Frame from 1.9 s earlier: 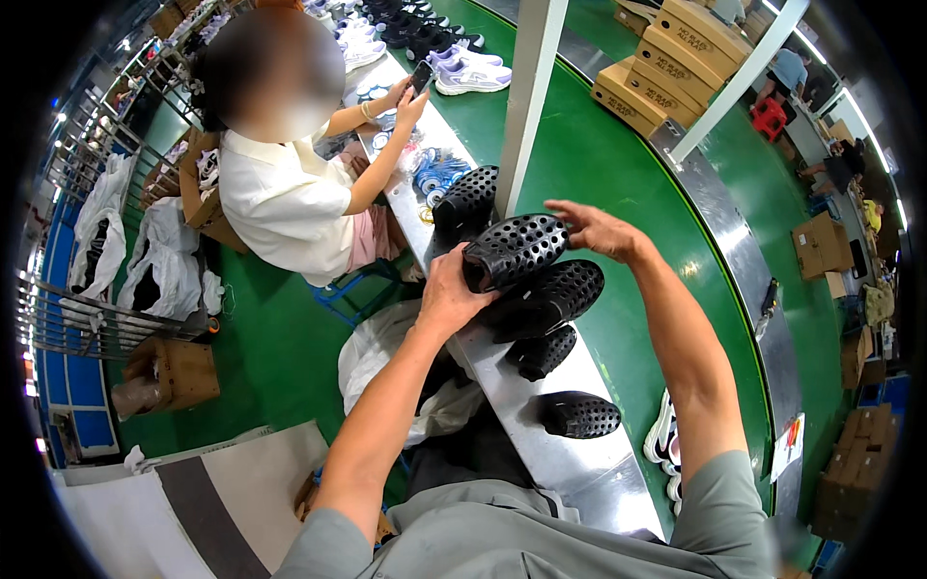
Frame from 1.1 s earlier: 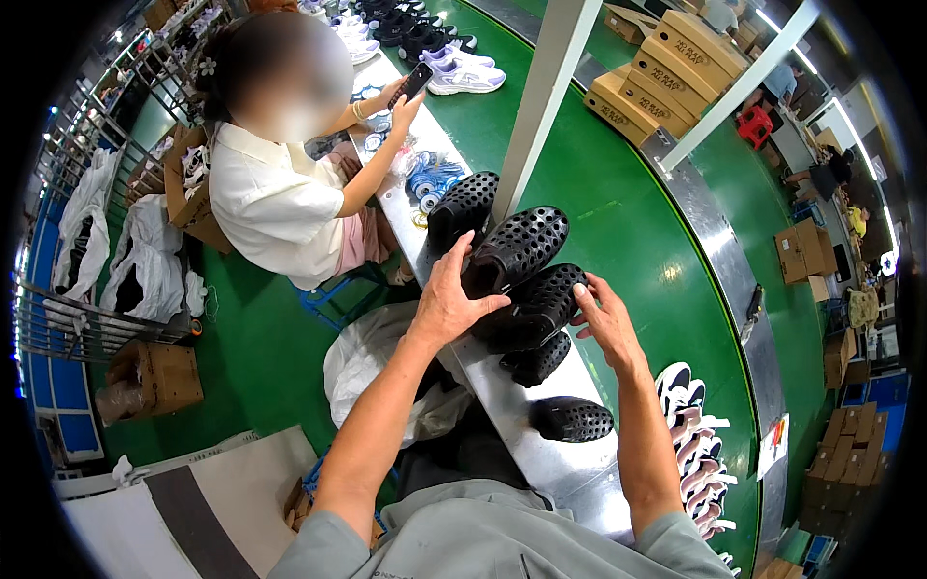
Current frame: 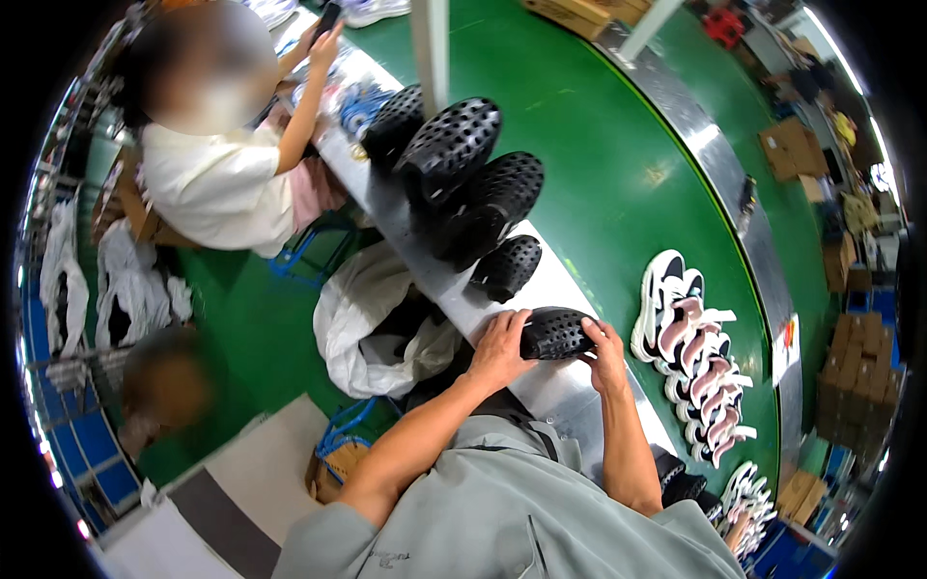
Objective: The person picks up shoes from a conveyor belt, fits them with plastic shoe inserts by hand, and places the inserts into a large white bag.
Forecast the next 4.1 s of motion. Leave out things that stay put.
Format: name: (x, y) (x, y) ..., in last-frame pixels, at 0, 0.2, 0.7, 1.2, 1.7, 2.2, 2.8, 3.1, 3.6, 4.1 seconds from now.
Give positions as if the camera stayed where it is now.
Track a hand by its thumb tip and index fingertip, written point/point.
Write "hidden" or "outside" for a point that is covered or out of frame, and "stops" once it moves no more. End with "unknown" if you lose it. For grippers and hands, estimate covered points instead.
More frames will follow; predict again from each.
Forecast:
black perforated shoe insert: (556, 334) (518, 381) (419, 371) (393, 345) hidden hidden hidden hidden hidden hidden
black and white sneaker with pink lining: (659, 304) (659, 304) (659, 304) (659, 304) (659, 304) (659, 304) (611, 238) (616, 238) (642, 245) (605, 246)
black and white sneaker with pink lining: (685, 321) (685, 321) (685, 321) (685, 321) (685, 321) (685, 321) (645, 273) (645, 280) (660, 287) (621, 310)
black and white sneaker with pink lining: (700, 358) (700, 358) (700, 358) (700, 358) (700, 358) (700, 358) (700, 358) (700, 358) (700, 358) (698, 330)
black and white sneaker with pink lining: (708, 385) (708, 385) (708, 385) (708, 385) (708, 385) (708, 385) (708, 385) (708, 385) (708, 385) (710, 362)
black and white sneaker with pink lining: (716, 411) (716, 411) (716, 411) (716, 411) (716, 411) (716, 411) (689, 362) (688, 359) (713, 368) (713, 368)
black and white sneaker with pink lining: (721, 437) (721, 437) (721, 437) (721, 437) (721, 437) (721, 437) (697, 389) (698, 388) (711, 401) (711, 401)
left hand: (534, 362)/(527, 310) (498, 408)/(489, 356) (430, 457)/(404, 434) (429, 455)/(401, 428) (388, 429)/(382, 406) (577, 340)/(609, 315) (608, 307)/(607, 292) (592, 305)/(594, 298) (618, 294)/(621, 285) (566, 283)/(570, 273)
right hand: (587, 321)/(585, 323) (554, 368)/(551, 351) (426, 373)/(444, 357) (404, 349)/(411, 333) (421, 412)/(426, 406) (603, 406)/(622, 404) (656, 390)/(678, 382) (654, 381)/(661, 388) (664, 365)/(685, 358) (679, 359)/(695, 355)

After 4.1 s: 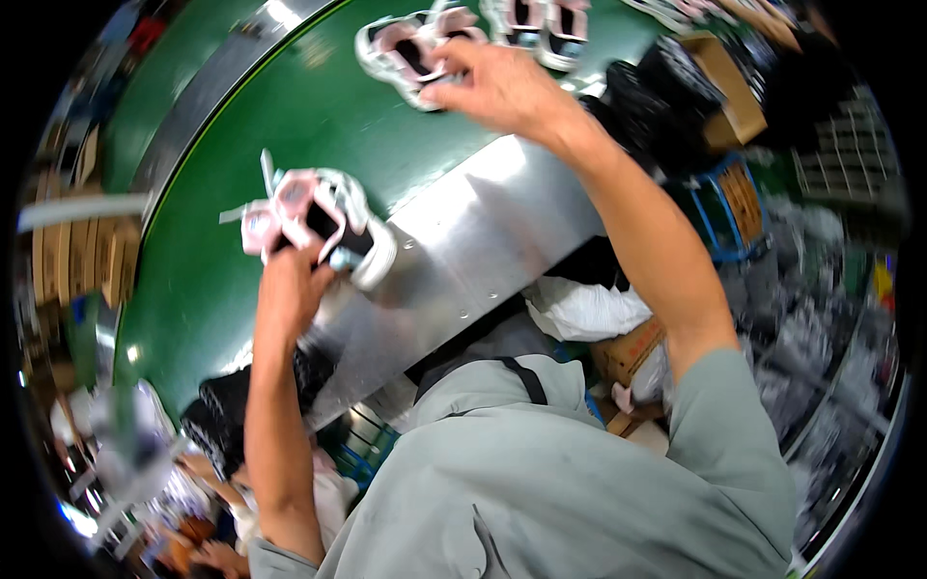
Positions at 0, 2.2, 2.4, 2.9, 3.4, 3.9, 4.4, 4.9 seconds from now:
black and white sneaker with pink lining: (282, 232) (332, 285) (332, 285) (332, 285) (332, 285) (332, 285) (397, 225) (423, 211)
black and white sneaker with pink lining: (342, 224) (426, 214) (428, 213) (417, 216) (433, 201) (443, 196) (452, 191) (414, 222)
black and white sneaker with pink lining: (401, 61) (370, 80) stops
black and white sneaker with pink lining: (453, 36) (421, 62) stops
black perforated shoe insert: hidden (686, 65) (694, 68) (469, 237) (471, 205) (471, 219) hidden hidden
left hand: (335, 269)/(328, 259) (397, 221)/(397, 220) (399, 226)/(401, 225) (414, 208)/(410, 213) (457, 204)/(451, 186) (449, 238)/(420, 229) (441, 287)/(418, 281) (214, 466)/(201, 482)
right hand: (432, 102)/(439, 64) (696, 100)/(731, 89) (699, 98)/(726, 101) (495, 258)/(533, 253) (472, 230)/(486, 207) (476, 206)/(487, 191) (470, 214)/(488, 192) (438, 265)/(450, 255)

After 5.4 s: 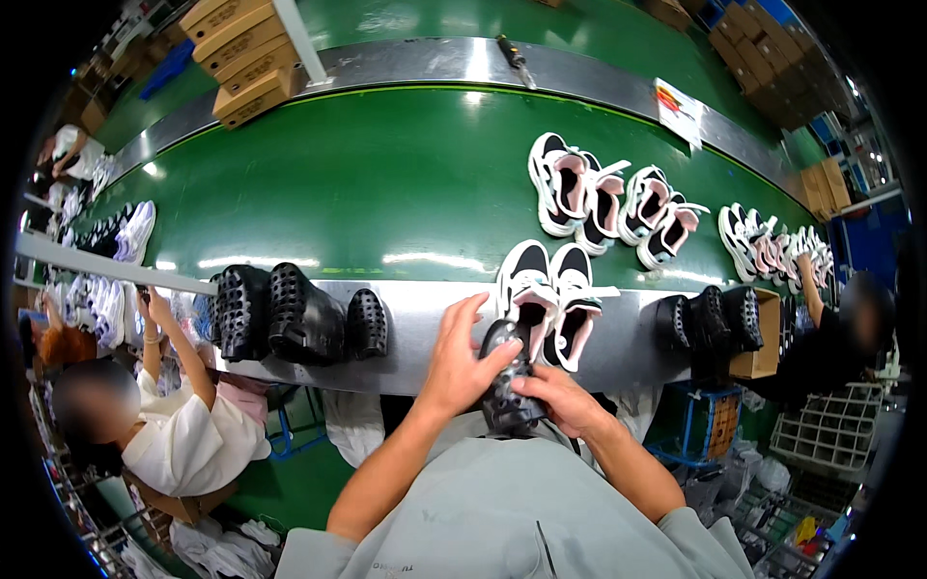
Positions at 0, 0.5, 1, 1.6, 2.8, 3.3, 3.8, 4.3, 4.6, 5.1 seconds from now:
black and white sneaker with pink lining: (524, 294) (521, 298) (505, 304) (504, 297) (503, 292) (500, 286) (512, 319) (523, 362) (528, 377) (531, 381)
black perforated shoe insert: (508, 376) (546, 357) (538, 330) (516, 322) hidden hidden hidden hidden hidden hidden
left hand: (514, 354)/(497, 320) (524, 294)/(518, 266) (512, 292)/(505, 295) (512, 304)/(504, 301) (491, 316)/(496, 303) (512, 340)/(515, 328) (469, 359)/(470, 329) (465, 360)/(491, 318) (476, 361)/(512, 328) (478, 372)/(500, 335)
right hand: (516, 377)/(505, 378) (555, 379)/(580, 380) (551, 345)/(569, 347) (522, 330)/(528, 319) (536, 303)/(537, 295) (536, 301)/(539, 296) (529, 369)/(528, 352) (535, 369)/(537, 368) (530, 364)/(536, 369) (517, 362)/(531, 358)

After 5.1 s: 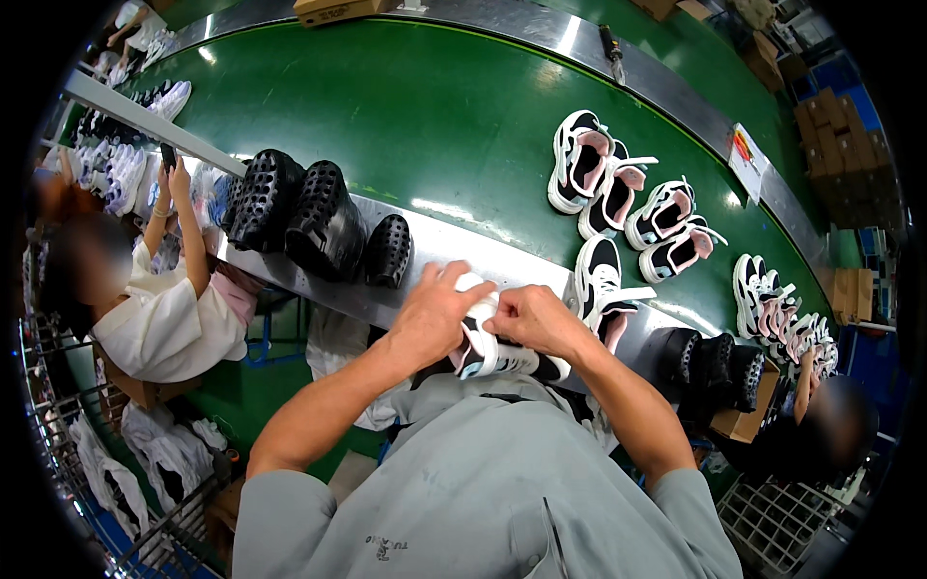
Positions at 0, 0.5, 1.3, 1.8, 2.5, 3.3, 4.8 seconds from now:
black and white sneaker with pink lining: (504, 347) (493, 264) (489, 266) (489, 266) (489, 266) (489, 266) (506, 269)
black and white sneaker with pink lining: (601, 294) (601, 294) (605, 309) (619, 296) (597, 290) (589, 301) (557, 280)
left hand: (455, 318)/(488, 288) (464, 302)/(461, 280) (554, 314)/(549, 302) (574, 322)/(590, 305) (559, 328)/(549, 313) (554, 306)/(546, 316) (526, 354)/(535, 338)
right hand: (495, 318)/(510, 321) (492, 305)/(503, 295) (580, 326)/(601, 314) (580, 327)/(597, 323) (549, 325)/(556, 332) (585, 312)/(580, 322) (549, 322)/(548, 307)

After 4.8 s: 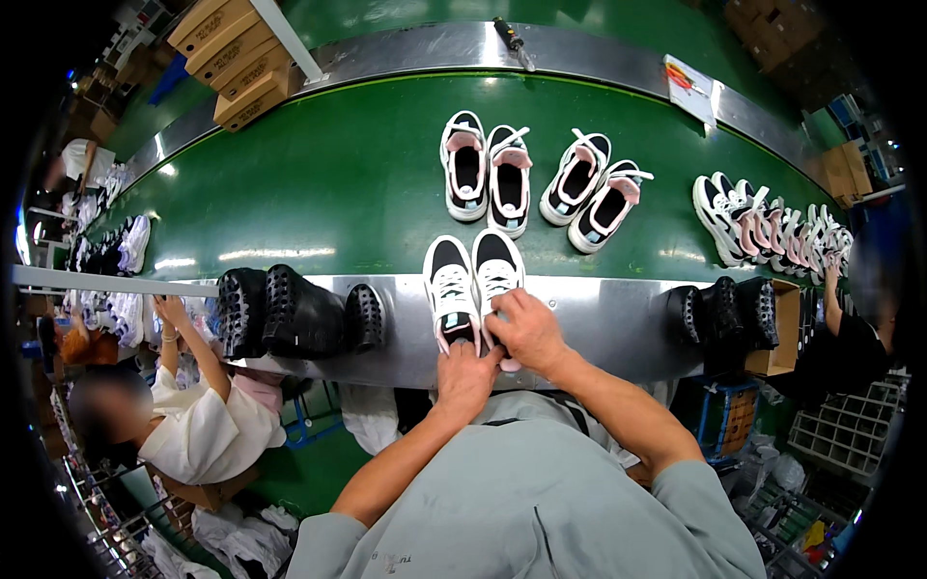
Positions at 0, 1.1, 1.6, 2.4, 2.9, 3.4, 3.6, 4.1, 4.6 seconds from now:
black and white sneaker with pink lining: (452, 295) (329, 184) (309, 206) stops
black and white sneaker with pink lining: (500, 289) (375, 188) (354, 197) stops
black and white sneaker with pink lining: (463, 165) (463, 165) (441, 156) (462, 291) (462, 296) (462, 296) (462, 296) (462, 296) (503, 287)
black and white sneaker with pink lining: (508, 179) (508, 179) (488, 178) (552, 283) (533, 286) (559, 291) (565, 296) (566, 290) (556, 303)
black and white sneaker with pink lining: (575, 178) (624, 180) (606, 178) stops
black and white sneaker with pink lining: (607, 206) (660, 192) (643, 201) stops
black perforated shoe insert: hidden hidden (762, 304) (764, 312) (582, 334) (567, 310) (569, 315) hidden hidden
left hand: (495, 369)/(499, 351) (356, 228)/(359, 216) (459, 218)/(471, 198) (498, 367)/(493, 328) (522, 271)/(512, 269) (559, 296)/(568, 288) (558, 316)/(554, 256) (546, 339)/(529, 303) (496, 358)/(481, 328)
right hand: (499, 333)/(492, 320) (640, 236)/(654, 215) (594, 349)/(597, 341) (758, 340)/(776, 345) (609, 351)/(618, 362) (560, 331)/(581, 315) (578, 330)/(598, 312) (564, 311)/(582, 306) (568, 345)/(589, 330)

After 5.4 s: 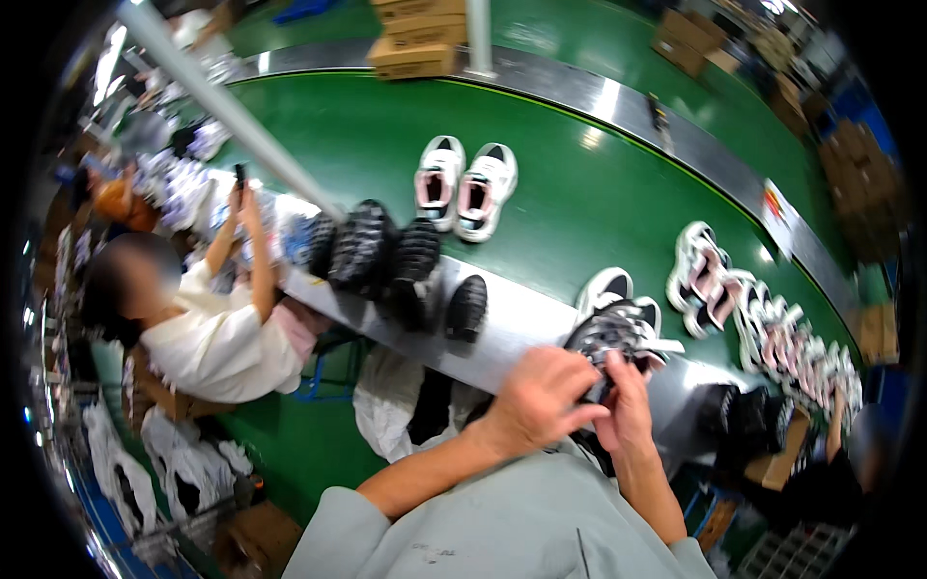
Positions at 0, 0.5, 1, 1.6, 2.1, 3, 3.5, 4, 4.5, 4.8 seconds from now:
black and white sneaker with pink lining: (601, 297) (610, 316) (601, 334) (591, 332) (605, 324) (522, 216) stops
black and white sneaker with pink lining: (645, 326) (645, 326) (645, 326) (645, 326) (657, 356) (563, 236) stops
black and white sneaker with pink lining: (694, 263) (694, 263) (694, 263) (694, 263) (694, 263) (683, 256) (628, 305) (638, 339) stops
black and white sneaker with pink lining: (716, 298) (716, 298) (716, 298) (716, 298) (716, 298) (692, 289) (640, 333) (624, 350) (645, 374) (640, 366)
black perforated shoe insert: (605, 339) (595, 396) (604, 354) (591, 350) hidden hidden hidden hidden hidden hidden
black perforated shoe insert: hidden hidden hidden hidden hidden (776, 430) (776, 430) (739, 415) (645, 396) (641, 386)
left hand: (594, 396)/(583, 355) (600, 351)/(596, 347) (601, 340)/(604, 336) (582, 368)/(572, 322) (588, 406)/(613, 375) (674, 340)/(688, 305) (618, 378)/(618, 357) (633, 348)/(627, 333) (658, 379)/(656, 378) (658, 376)/(658, 375)
right hand: (612, 358)/(597, 348) (588, 419)/(618, 414) (593, 373)/(615, 369) (602, 363)/(623, 355) (658, 387)/(667, 379) (640, 469)/(637, 464) (765, 462)/(777, 467) (742, 437)/(744, 441) (643, 405)/(655, 412) (638, 394)/(652, 392)

